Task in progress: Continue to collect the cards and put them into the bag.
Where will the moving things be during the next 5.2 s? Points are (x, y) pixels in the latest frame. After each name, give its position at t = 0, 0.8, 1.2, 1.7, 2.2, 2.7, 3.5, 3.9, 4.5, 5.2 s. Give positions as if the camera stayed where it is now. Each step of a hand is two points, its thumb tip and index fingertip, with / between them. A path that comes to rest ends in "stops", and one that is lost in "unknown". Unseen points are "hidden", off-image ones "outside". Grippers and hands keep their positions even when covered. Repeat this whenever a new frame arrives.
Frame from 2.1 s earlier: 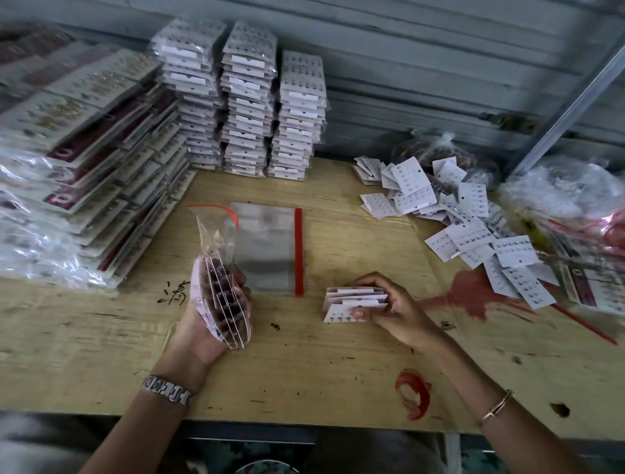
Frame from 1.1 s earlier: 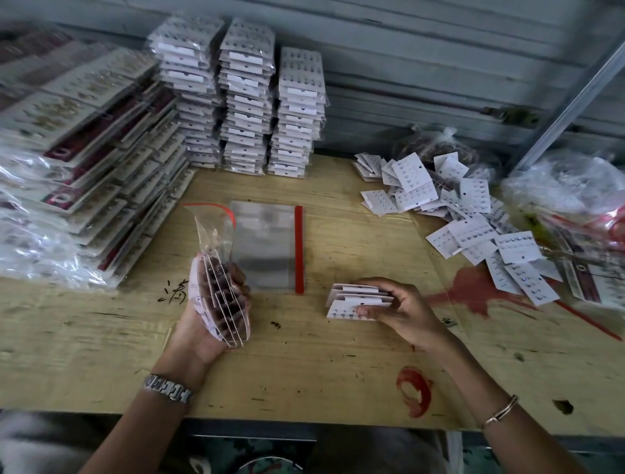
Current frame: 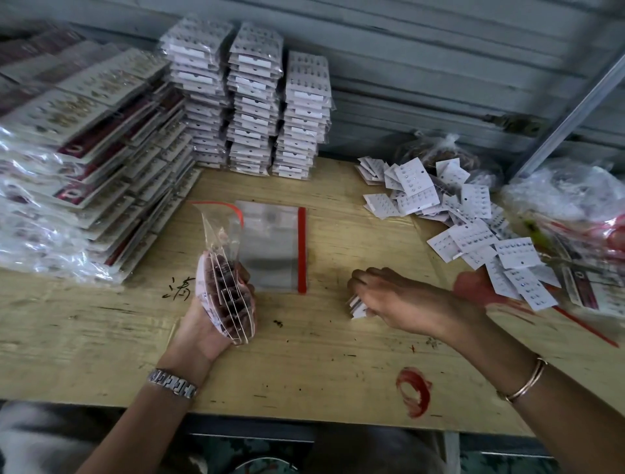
clear plastic bag holding earring cards: (226, 280) (274, 272) (284, 277) (295, 272) (299, 265) (314, 280) (324, 275) (318, 287) (316, 292) (308, 327)
small stack of white earring cards: (359, 306) (360, 302) (362, 284) (371, 264) (369, 265) (358, 273) (375, 267) (354, 263) (352, 262) (319, 273)
red adhesive backing strip: (232, 207) (337, 258) (347, 316) (348, 304) (340, 300) (338, 320) (353, 320) (354, 337) (358, 338) (366, 344)
left hand: (218, 268)/(239, 273) (242, 241)/(262, 270) (253, 252)/(267, 286) (280, 259)/(276, 268) (294, 262)/(274, 258) (319, 277)/(290, 269) (329, 277)/(304, 263) (317, 267)/(306, 271) (313, 272)/(307, 266) (295, 280)/(305, 302)
right hand: (370, 304)/(359, 301) (358, 296)/(344, 281) (350, 271)/(350, 259) (375, 254)/(364, 242) (376, 257)/(371, 242) (361, 280)/(362, 253) (376, 259)/(382, 252) (362, 261)/(351, 242) (366, 279)/(364, 251) (346, 302)/(353, 263)

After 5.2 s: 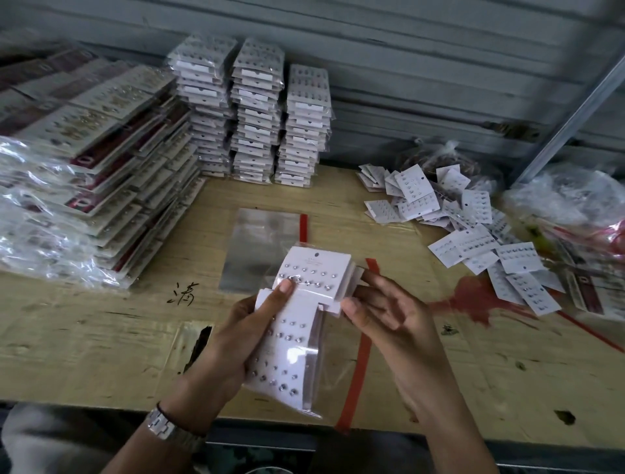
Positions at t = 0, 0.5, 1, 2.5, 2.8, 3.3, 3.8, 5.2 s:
clear plastic bag holding earring cards: (308, 330) (303, 346) (298, 357) (283, 380) (278, 382) (278, 379) (278, 380) (273, 378)
small stack of white earring cards: (317, 277) (322, 290) (325, 304) (328, 350) (319, 352) (318, 344) (315, 345) (314, 340)
red adhesive backing strip: (364, 347) (368, 364) (344, 376) (300, 408) (292, 412) (305, 423) (306, 423) (297, 425)
left hand: (294, 284)/(305, 306) (304, 294)/(312, 325) (303, 309)/(315, 333) (295, 338)/(306, 360) (290, 346)/(301, 374) (296, 332)/(310, 371) (295, 330)/(300, 372) (288, 342)/(299, 374)
right hand: (343, 305)/(351, 267) (348, 309)/(355, 276) (337, 309)/(336, 312) (340, 376)/(340, 366) (329, 380)/(333, 376) (334, 346)/(349, 349) (328, 356)/(342, 356) (332, 363)/(348, 367)

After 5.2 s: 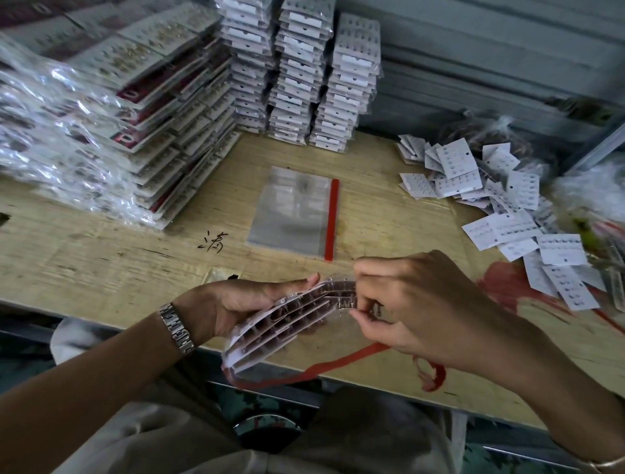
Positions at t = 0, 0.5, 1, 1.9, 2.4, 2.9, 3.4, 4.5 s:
clear plastic bag holding earring cards: (298, 324) (300, 325) (293, 323) (294, 331) (291, 331) (289, 334) (295, 327) (332, 283)
small stack of white earring cards: (342, 295) (338, 293) (335, 294) (327, 304) (326, 305) (327, 307) (335, 301) (378, 293)
red adhesive backing strip: (317, 370) (321, 375) (325, 365) (318, 370) (313, 358) (314, 371) (307, 362) (348, 264)
left hand: (317, 292)/(320, 327) (322, 280)/(323, 332) (317, 286)/(319, 328) (314, 300)/(314, 341) (315, 301)/(310, 341) (316, 307)/(312, 344) (286, 329)/(309, 310) (265, 328)/(299, 262)
right hand: (357, 319)/(373, 324) (354, 315)/(364, 319) (349, 313)/(359, 316) (353, 321)/(355, 331) (343, 314)/(346, 319) (342, 316)/(343, 323) (348, 312)/(343, 302) (404, 279)/(411, 278)

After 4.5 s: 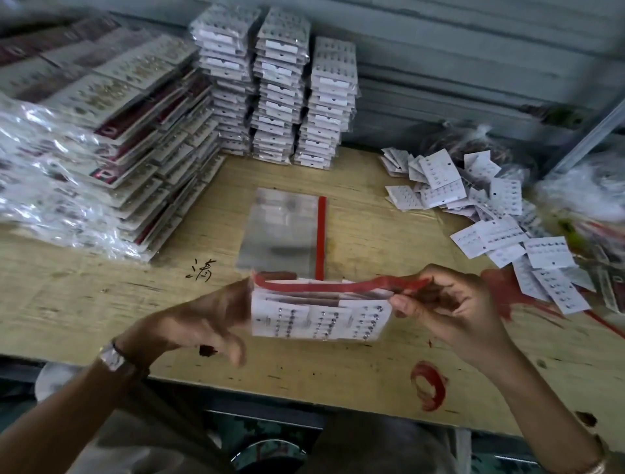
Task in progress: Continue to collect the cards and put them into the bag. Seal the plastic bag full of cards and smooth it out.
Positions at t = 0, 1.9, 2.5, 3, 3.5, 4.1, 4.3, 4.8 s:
clear plastic bag holding earring cards: (322, 309) hidden hidden (336, 283) (348, 278) (341, 281) stops
small stack of white earring cards: (369, 316) hidden hidden (375, 276) (377, 276) (371, 277) stops
red adhesive backing strip: (337, 287) hidden hidden (346, 319) (353, 318) (345, 326) (331, 324) (365, 328)

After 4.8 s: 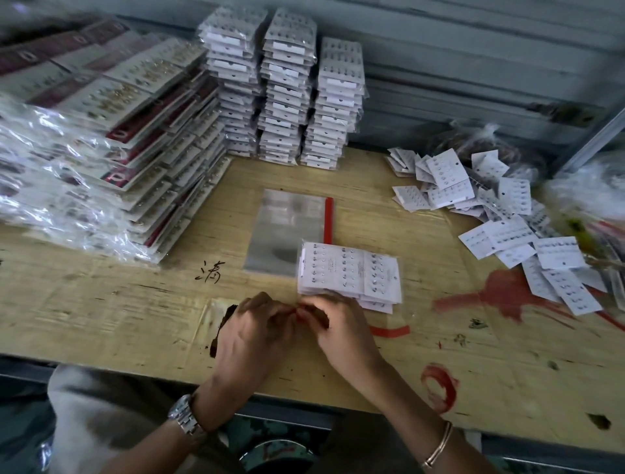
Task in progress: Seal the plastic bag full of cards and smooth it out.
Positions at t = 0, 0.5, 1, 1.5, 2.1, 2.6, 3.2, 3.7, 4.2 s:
left hand: (291, 322)/(296, 315) (294, 324)/(304, 315) (291, 303)/(298, 320) (292, 303)/(284, 331) (301, 303)/(278, 327) (296, 303)/(283, 323) (294, 304)/(272, 325) (295, 306)/(277, 325) (294, 302)/(280, 327)
right hand: (299, 307)/(297, 293) (300, 316)/(302, 308) (304, 323)/(307, 315) (303, 321)/(306, 317) (299, 323)/(304, 323) (303, 318)/(305, 314) (295, 328)/(296, 317) (299, 334)/(302, 322) (303, 321)/(305, 320)

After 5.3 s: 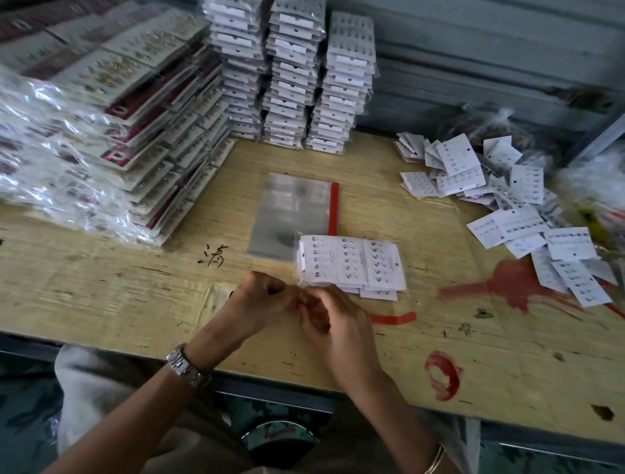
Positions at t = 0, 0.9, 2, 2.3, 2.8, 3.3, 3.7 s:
red adhesive backing strip: (376, 319) (375, 318) (375, 317) (372, 317) (372, 317) (376, 315) (354, 310)
left hand: (297, 290)/(280, 314) (300, 289)/(283, 309) (300, 295)/(278, 313) (300, 296)/(277, 312) (300, 289)/(276, 310) (296, 296)/(298, 310) (293, 290)/(299, 305)
right hand: (301, 308)/(303, 292) (306, 311)/(305, 296) (302, 306)/(300, 298) (310, 322)/(300, 307) (307, 304)/(309, 304) (316, 307)/(316, 309) (371, 315)/(368, 312)

